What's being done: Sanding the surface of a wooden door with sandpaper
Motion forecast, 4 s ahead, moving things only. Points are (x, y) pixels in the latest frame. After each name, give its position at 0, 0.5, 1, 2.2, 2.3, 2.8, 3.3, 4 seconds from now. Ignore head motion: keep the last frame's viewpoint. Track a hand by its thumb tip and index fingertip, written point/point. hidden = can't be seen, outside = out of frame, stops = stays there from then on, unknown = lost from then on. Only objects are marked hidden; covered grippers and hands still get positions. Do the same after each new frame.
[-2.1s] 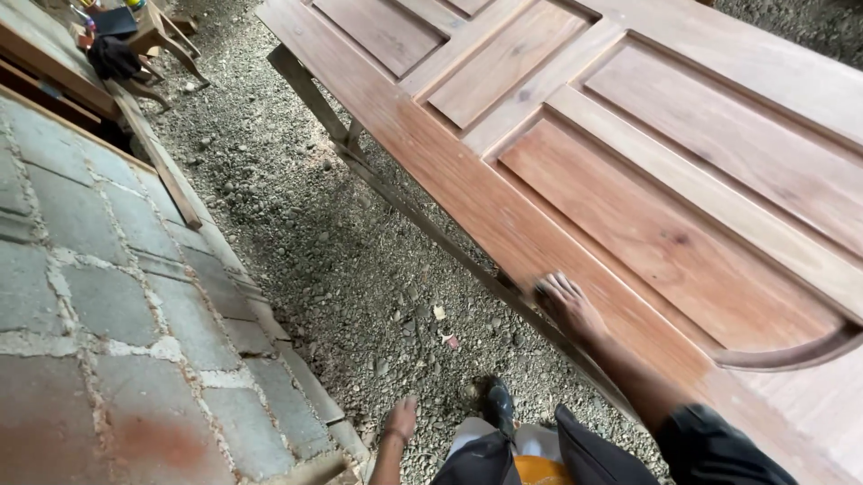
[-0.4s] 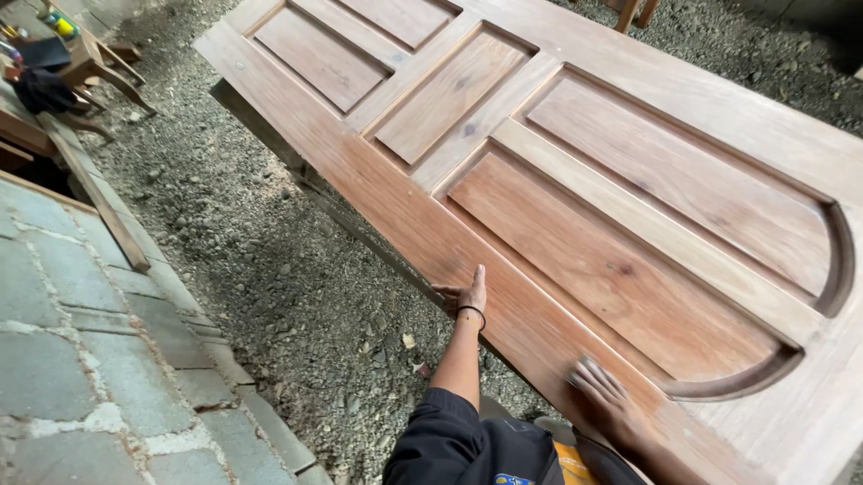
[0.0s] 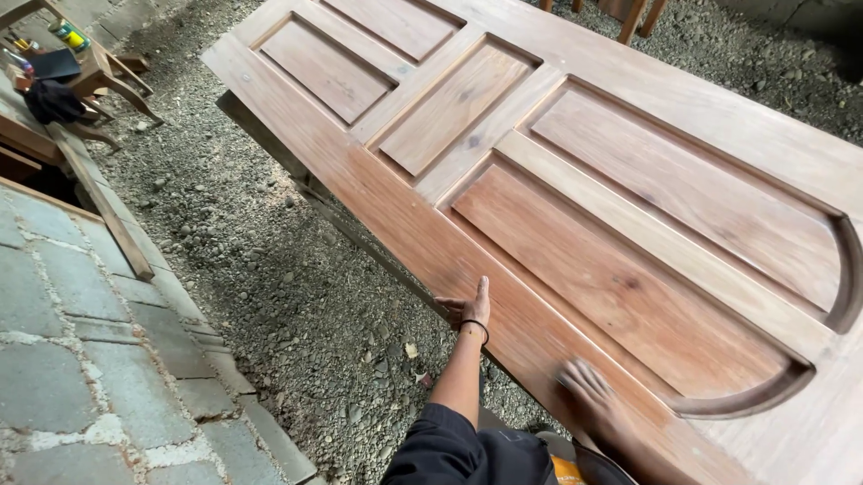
small folded gray sandpaper: (572, 375) (664, 443) (587, 383) (533, 329) (527, 326) (621, 402) (629, 406) (604, 382)
right hand: (571, 404)/(564, 377) (644, 474)/(630, 426) (598, 414)/(577, 388) (539, 356)/(525, 333) (535, 350)/(518, 329) (618, 446)/(609, 404) (630, 442)/(616, 407) (618, 407)/(593, 386)

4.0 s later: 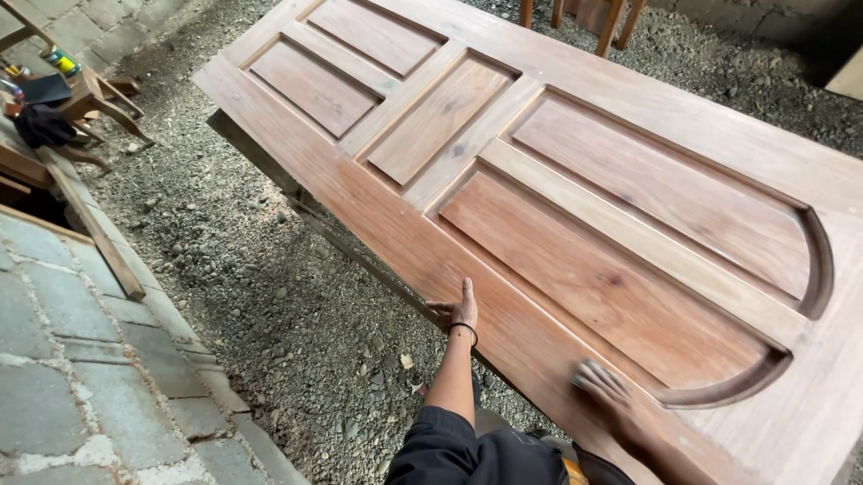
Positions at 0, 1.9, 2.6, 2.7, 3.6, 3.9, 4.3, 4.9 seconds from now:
small folded gray sandpaper: (589, 375) (670, 425) (637, 397) (571, 351) (623, 384) (586, 352) (556, 335) (514, 300)
left hand: (465, 279)/(427, 304) (446, 266)/(409, 257) (422, 287)/(405, 284) (421, 287)/(404, 283) (421, 284)/(404, 280) (418, 284)/(401, 280) (417, 281)/(399, 276) (392, 268)/(382, 273)
right hand: (604, 399)/(579, 379) (640, 452)/(626, 405) (637, 432)/(624, 394) (580, 379)/(564, 352) (616, 401)/(601, 382) (589, 373)/(573, 355) (554, 351)/(538, 335) (518, 322)/(502, 300)

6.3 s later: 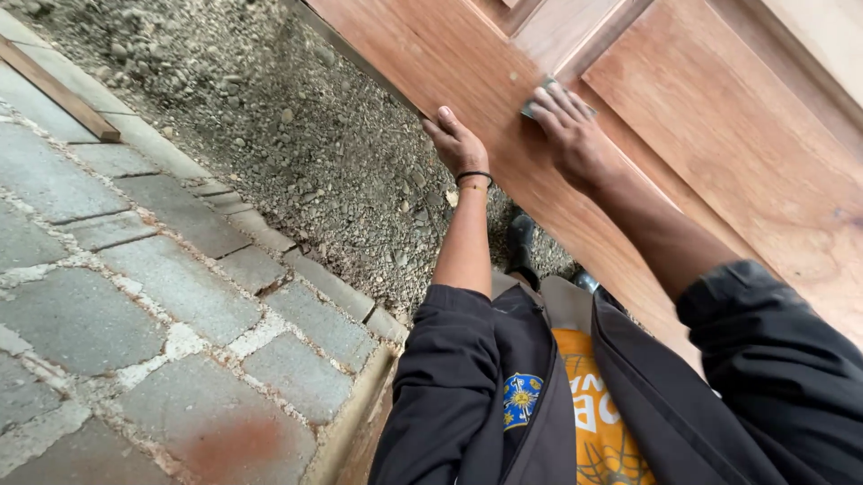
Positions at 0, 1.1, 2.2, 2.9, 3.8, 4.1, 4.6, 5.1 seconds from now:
small folded gray sandpaper: (552, 104) (655, 195) (699, 270) (632, 194) (690, 289) (555, 155) (555, 175) (664, 288)
left hand: (443, 112)/(425, 112) (446, 109)/(435, 106) (442, 105)/(430, 104) (427, 83)/(411, 89) (376, 27)/(361, 41) stops
right hand: (553, 135)/(538, 115) (646, 218)/(636, 193) (692, 295)/(688, 268) (609, 216)/(611, 194) (661, 300)/(666, 274) (543, 179)/(545, 149) (548, 201)/(548, 166) (653, 296)/(671, 270)

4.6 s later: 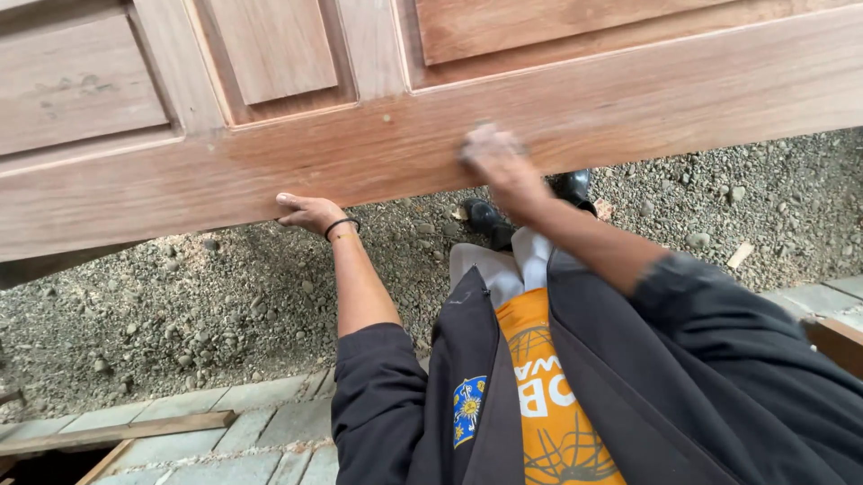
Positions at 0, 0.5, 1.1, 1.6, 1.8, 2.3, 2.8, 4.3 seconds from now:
small folded gray sandpaper: (485, 145) (661, 116) (578, 149) (696, 138) (521, 175) (697, 146) (648, 154) (320, 212)
left hand: (281, 200)/(283, 212) (281, 201)/(284, 215) (282, 198)/(286, 211) (280, 201)/(282, 213) (283, 199)/(283, 213) (280, 198)/(281, 211) (279, 198)/(281, 213) (253, 224)/(265, 212)
right hand: (503, 165)/(473, 146) (661, 131)/(649, 99) (576, 168)/(557, 147) (685, 165)/(671, 144) (537, 196)/(513, 179) (683, 174)/(666, 145) (647, 165)/(632, 143) (353, 222)/(318, 229)

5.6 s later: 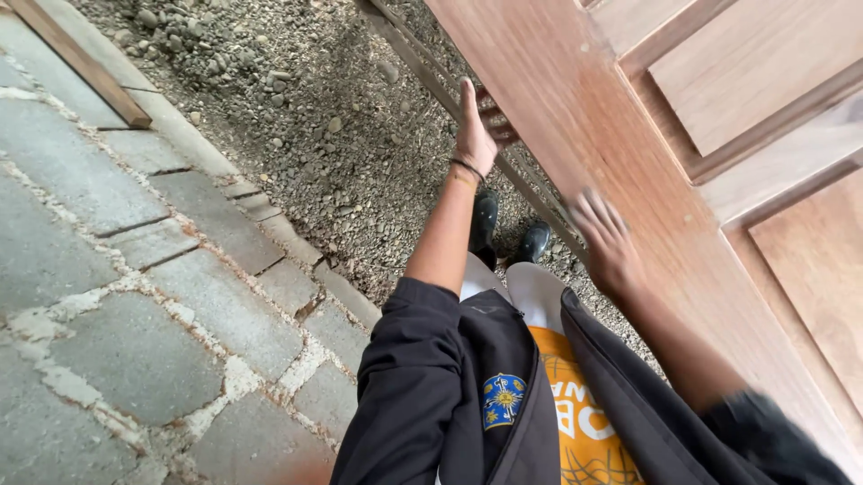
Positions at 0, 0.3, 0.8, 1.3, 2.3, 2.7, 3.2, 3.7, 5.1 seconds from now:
small folded gray sandpaper: (588, 212) (587, 197) (672, 291) (584, 131) (614, 139) (647, 175) (594, 62) outside (608, 88)
left hand: (464, 81)/(494, 84) (476, 64)/(484, 69) (467, 48)/(462, 51) (463, 48)/(459, 54) (470, 49)/(470, 52) (468, 51)/(465, 53) (468, 54)/(465, 55) stops
right hand: (576, 232)/(570, 205) (571, 224)/(568, 194) (661, 300)/(650, 281) (556, 156)/(568, 136) (609, 167)/(597, 143) (638, 187)/(624, 166) (576, 86)/(575, 62) (533, 32)/(529, 3) (589, 111)/(584, 86)

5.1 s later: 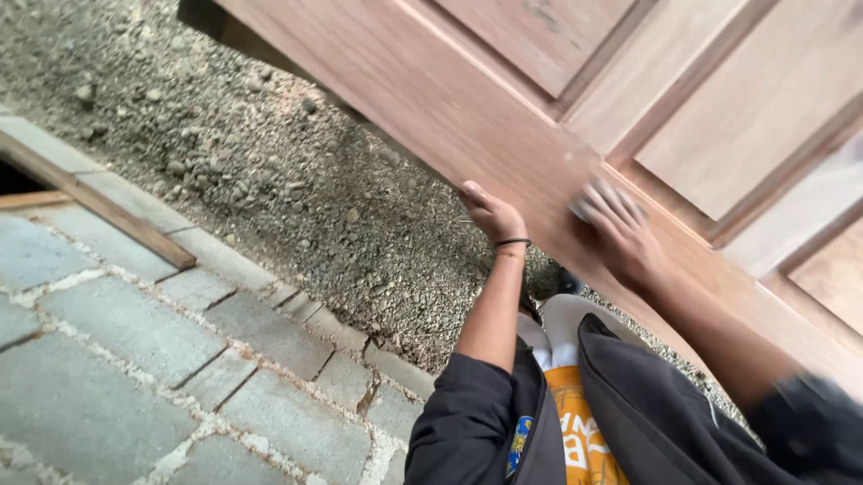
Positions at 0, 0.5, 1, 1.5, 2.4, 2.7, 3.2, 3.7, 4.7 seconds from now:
small folded gray sandpaper: (600, 203) (569, 157) (644, 202) (743, 278) (817, 354) (665, 267) (702, 303) (810, 372) (856, 352)
left hand: (467, 185)/(465, 179) (462, 181)/(458, 176) (521, 216)/(509, 214) (524, 220)/(513, 217) (519, 221)/(510, 213) (517, 217)/(507, 212) (516, 217)/(507, 211) (522, 222)/(512, 214) (510, 220)/(499, 214)
right hand: (588, 225)/(576, 205) (566, 184)/(556, 166) (631, 227)/(627, 211) (740, 304)/(722, 281) (810, 370)/(791, 352) (647, 295)/(651, 274) (680, 326)/(688, 312) (799, 390)/(785, 370) (842, 373)/(834, 348)

